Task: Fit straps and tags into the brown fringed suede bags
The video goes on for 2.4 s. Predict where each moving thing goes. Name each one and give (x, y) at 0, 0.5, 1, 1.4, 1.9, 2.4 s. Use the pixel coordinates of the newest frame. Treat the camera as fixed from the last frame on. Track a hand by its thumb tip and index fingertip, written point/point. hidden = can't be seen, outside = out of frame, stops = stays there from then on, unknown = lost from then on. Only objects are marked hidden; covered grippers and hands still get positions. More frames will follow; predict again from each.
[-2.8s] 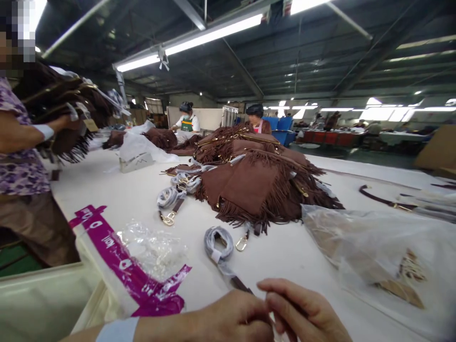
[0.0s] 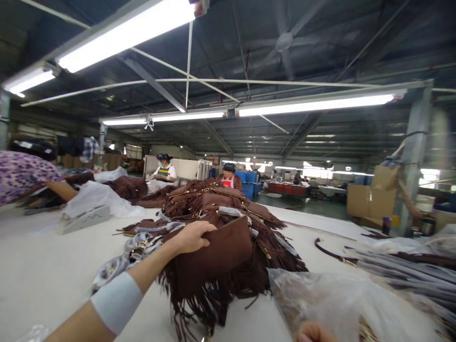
brown fringed suede bag: (212, 258) (234, 321) (229, 305) (236, 341) outside outside
left hand: (206, 247)/(217, 239) (215, 271)/(223, 275) (252, 334)/(247, 324) (178, 307)/(180, 311) outside (217, 316)/(217, 324)

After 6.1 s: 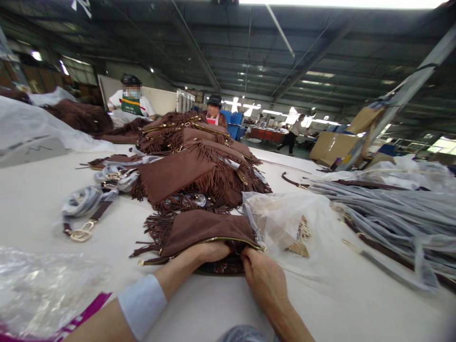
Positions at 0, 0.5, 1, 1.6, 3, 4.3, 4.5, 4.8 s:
coiled plastic-wrapped strap: (242, 335) (242, 335) (245, 330) (251, 334) (254, 333) (255, 331) (254, 331) (254, 324)
right hand: (247, 256)/(243, 261) (247, 256)/(242, 260) (251, 267)/(242, 265) (260, 255)/(249, 259) (260, 267)/(263, 270) (259, 261)/(259, 268) (256, 261)/(258, 267) (260, 256)/(260, 252)

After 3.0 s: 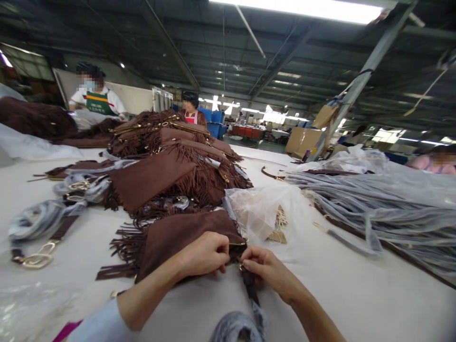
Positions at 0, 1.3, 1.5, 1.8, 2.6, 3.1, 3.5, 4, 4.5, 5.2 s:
coiled plastic-wrapped strap: (239, 328) (239, 325) (238, 326) (236, 321) (236, 316) stops
left hand: (226, 261)/(227, 262) (230, 252)/(233, 260) (230, 252)/(231, 262) (231, 252)/(229, 260) (224, 246)/(232, 250) (234, 250)/(236, 257) (231, 249)/(233, 261) stops
right hand: (243, 262)/(246, 264) (241, 256)/(243, 263) (239, 257)/(242, 262) (241, 252)/(242, 248) (246, 244)/(249, 251) (239, 248)/(238, 250) (238, 249)/(236, 253) stops

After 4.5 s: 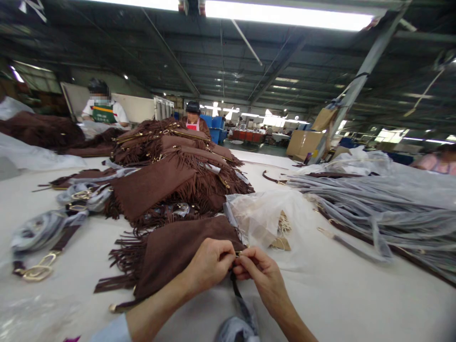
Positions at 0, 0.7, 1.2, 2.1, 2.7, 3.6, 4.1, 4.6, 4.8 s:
brown fringed suede bag: (182, 250) (181, 250) (182, 251) (181, 251) (189, 249) (186, 265) (173, 262) (165, 267) (168, 256)
coiled plastic-wrapped strap: (237, 330) (237, 330) (237, 332) (236, 327) (228, 336) (209, 308) (198, 292) hidden hidden
left hand: (232, 257)/(234, 269) (230, 258)/(233, 270) (230, 260)/(230, 273) (230, 261)/(231, 272) (196, 284)/(207, 260) (189, 240)/(188, 248) (195, 247)/(193, 253) (197, 254)/(197, 256) (190, 246)/(189, 246)
right hand: (240, 256)/(240, 262) (238, 257)/(237, 264) (235, 260)/(235, 271) (237, 258)/(236, 268) outside/(226, 332) unknown

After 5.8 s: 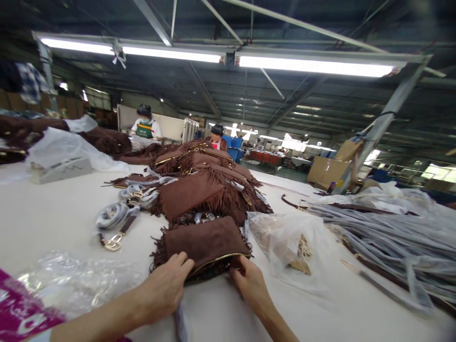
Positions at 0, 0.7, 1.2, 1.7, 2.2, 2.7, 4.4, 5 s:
brown fringed suede bag: (203, 247) (207, 251) (218, 238) (214, 237) (210, 225) (223, 245) (214, 266) (218, 262)
left hand: (175, 286)/(192, 274) (177, 280)/(188, 280) (211, 223)/(205, 231) (194, 222)/(185, 229) (186, 207)/(178, 217) (197, 213)/(193, 224) (187, 265)/(191, 277) unknown
right hand: (238, 269)/(229, 266) (192, 304)/(191, 287) (243, 218)/(237, 224) (258, 243)/(253, 239) (256, 223)/(253, 226) (264, 245)/(258, 233) (310, 270)/(301, 272) (288, 247)/(292, 254)

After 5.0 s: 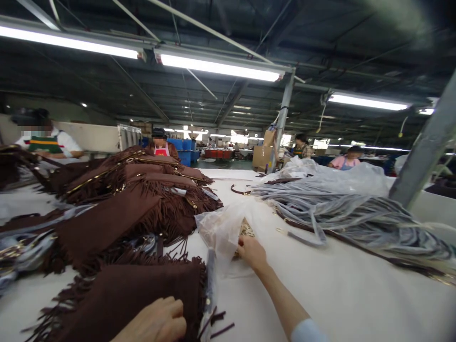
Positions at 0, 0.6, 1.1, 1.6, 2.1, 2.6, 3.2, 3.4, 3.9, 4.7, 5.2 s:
brown fringed suede bag: (133, 316) (126, 314) (121, 323) (121, 323) (121, 323) (123, 316) (120, 314) (118, 314) (116, 316) (108, 317) (104, 317)
brown paper hang tag: (241, 249) (264, 247) (254, 265) (274, 307) outside outside hidden hidden hidden hidden outside
right hand: (234, 242)/(238, 247) (267, 241)/(270, 251) (257, 259)/(263, 271) (275, 289)/(282, 301) (215, 314)/(222, 327) outside (208, 337)/outside (206, 339)/outside outside (205, 338)/outside (190, 319)/(201, 335)

